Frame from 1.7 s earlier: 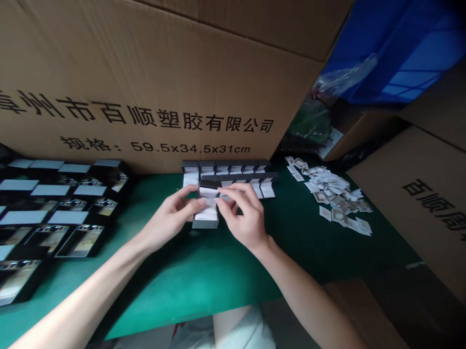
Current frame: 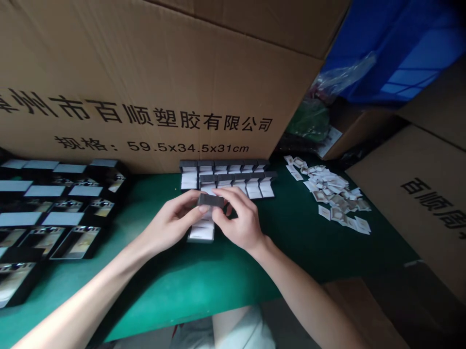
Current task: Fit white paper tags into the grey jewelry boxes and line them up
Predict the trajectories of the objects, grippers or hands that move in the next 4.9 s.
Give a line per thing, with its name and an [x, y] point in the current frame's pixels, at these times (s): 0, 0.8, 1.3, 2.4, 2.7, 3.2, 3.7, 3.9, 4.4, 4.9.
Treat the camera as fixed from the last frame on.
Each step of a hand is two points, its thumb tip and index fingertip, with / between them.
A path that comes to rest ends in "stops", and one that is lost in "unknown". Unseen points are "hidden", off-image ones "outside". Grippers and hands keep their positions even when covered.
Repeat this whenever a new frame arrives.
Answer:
grey jewelry box: [205, 219] [204, 225] [198, 217] [191, 192] stops
small stack of white paper tags: [205, 213] [205, 218] [199, 215] [190, 192] stops
left hand: [210, 207]/[210, 205] [205, 209]/[204, 202] [196, 202]/[194, 196] [188, 185]/[183, 178] [185, 184]/[180, 180] [186, 184]/[180, 180] [187, 184]/[180, 180] [187, 185]/[181, 180] [185, 182]/[180, 175] [172, 178]/[161, 201]
right hand: [219, 205]/[211, 194] [210, 209]/[206, 195] [211, 208]/[208, 189] [201, 226]/[191, 211] [200, 226]/[191, 209] [200, 226]/[191, 208] [201, 225]/[190, 205] [201, 226]/[190, 205] [205, 219]/[195, 220] [188, 240]/[193, 246]

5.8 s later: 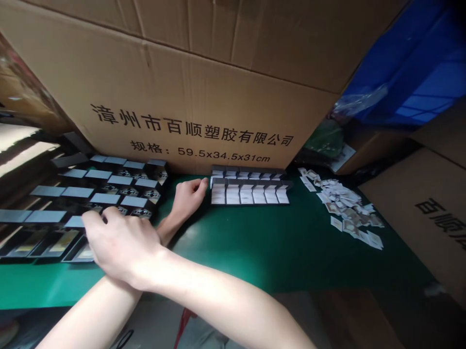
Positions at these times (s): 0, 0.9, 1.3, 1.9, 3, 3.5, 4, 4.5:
grey jewelry box: [82, 246] [243, 228] [240, 231] [233, 226] [234, 217] [259, 214] [243, 219] [245, 222]
single white paper tag: [336, 223] [336, 223] [336, 223] [336, 223] [320, 209] [320, 216] stops
left hand: [207, 180]/[200, 197] [231, 199]/[221, 213] [241, 214]/[234, 215] [239, 213]/[229, 214] [241, 202]/[232, 200] [247, 211]/[245, 212] [250, 223]/[245, 210] [254, 216]/[245, 215]
right hand: [90, 234]/[92, 228] [254, 215]/[251, 211] [249, 216]/[248, 209] [278, 219]/[273, 212] [323, 219]/[314, 211] [282, 233]/[282, 215] [248, 251]/[245, 237] [364, 233]/[364, 228]

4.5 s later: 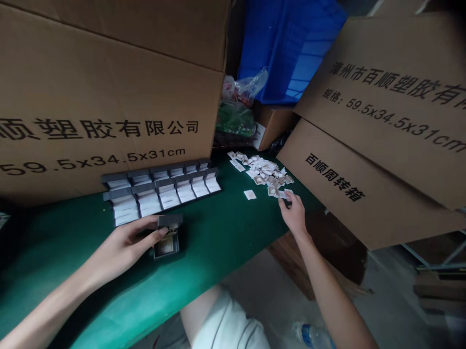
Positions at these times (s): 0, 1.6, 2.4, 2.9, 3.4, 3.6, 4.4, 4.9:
grey jewelry box: [167, 238] hidden [131, 224] [128, 213] [134, 211] [136, 213] stops
small stack of white paper tags: hidden [261, 166] [172, 168] [153, 197] [131, 216] [129, 219] stops
right hand: [281, 198]/[281, 193] [259, 166]/[260, 163] [161, 170]/[163, 154] [147, 195]/[157, 193] [136, 214]/[130, 213] [143, 215]/[125, 219] stops

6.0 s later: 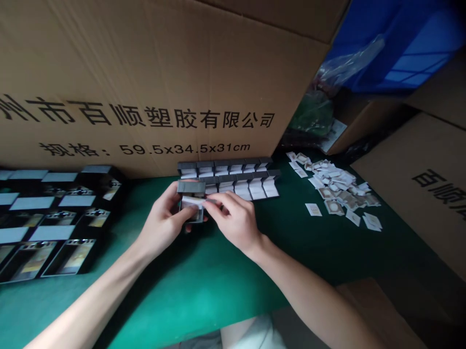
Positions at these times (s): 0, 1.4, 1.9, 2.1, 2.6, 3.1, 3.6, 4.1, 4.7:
grey jewelry box: [191, 202] [201, 206] [204, 213] [205, 214] [204, 215] [206, 216] [204, 208] [202, 201] [201, 200]
small stack of white paper tags: [193, 202] [198, 208] [197, 211] [199, 212] [199, 211] [200, 215] [203, 207] [202, 205] [202, 202]
left hand: [203, 205]/[198, 188] [206, 211]/[210, 193] [211, 213]/[211, 190] [212, 215]/[211, 198] [206, 213]/[210, 190] [208, 218]/[211, 191] [201, 211]/[206, 188] [191, 204]/[200, 189] [191, 205]/[201, 188]
right hand: [205, 203]/[205, 203] [199, 210]/[208, 183] [200, 208]/[202, 195] [202, 206]/[201, 195] [207, 204]/[204, 196] [209, 205]/[200, 196] [215, 199]/[200, 186] [216, 203]/[195, 188] [214, 201]/[198, 189]

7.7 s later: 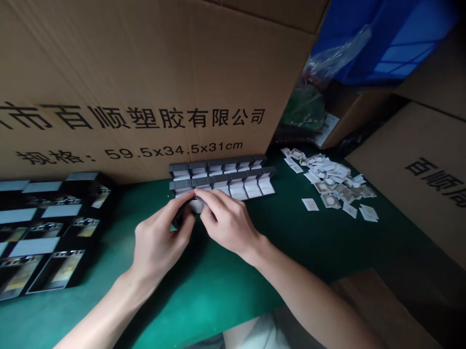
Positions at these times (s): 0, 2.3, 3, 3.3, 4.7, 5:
grey jewelry box: [192, 207] [190, 209] [206, 196] [205, 195] [218, 189] [218, 190]
small stack of white paper tags: [196, 206] [195, 205] [207, 195] [206, 194] [223, 183] [223, 182]
right hand: [207, 203]/[193, 193] [212, 199]/[196, 189] [223, 191]/[207, 182] [221, 194]/[204, 178] [214, 185]/[221, 167] [215, 183]/[220, 169]

